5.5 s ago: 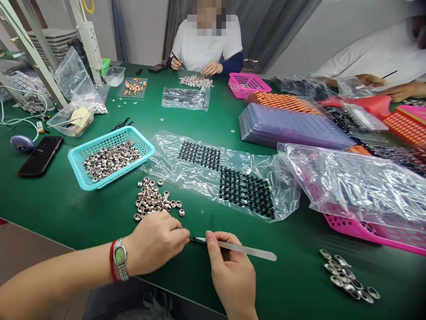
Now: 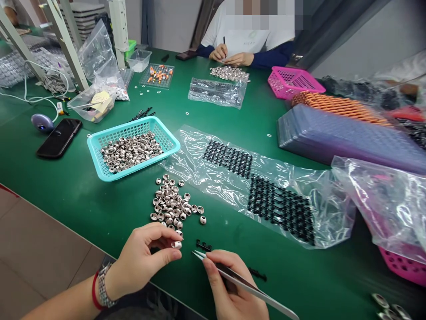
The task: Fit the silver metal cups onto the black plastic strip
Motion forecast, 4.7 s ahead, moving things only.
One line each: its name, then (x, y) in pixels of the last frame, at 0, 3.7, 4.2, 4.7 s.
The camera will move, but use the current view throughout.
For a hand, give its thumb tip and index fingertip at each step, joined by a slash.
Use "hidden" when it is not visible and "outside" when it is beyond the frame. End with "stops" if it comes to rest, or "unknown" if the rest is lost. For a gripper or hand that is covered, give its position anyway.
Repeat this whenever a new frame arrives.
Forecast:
metal tweezers: (244, 284) hidden hidden (267, 278)
silver metal cup: (176, 244) (203, 288) (201, 286) hidden
left hand: (182, 252)/(182, 243) (223, 308)/(216, 286) (222, 309)/(216, 289) (141, 171)/(150, 157)

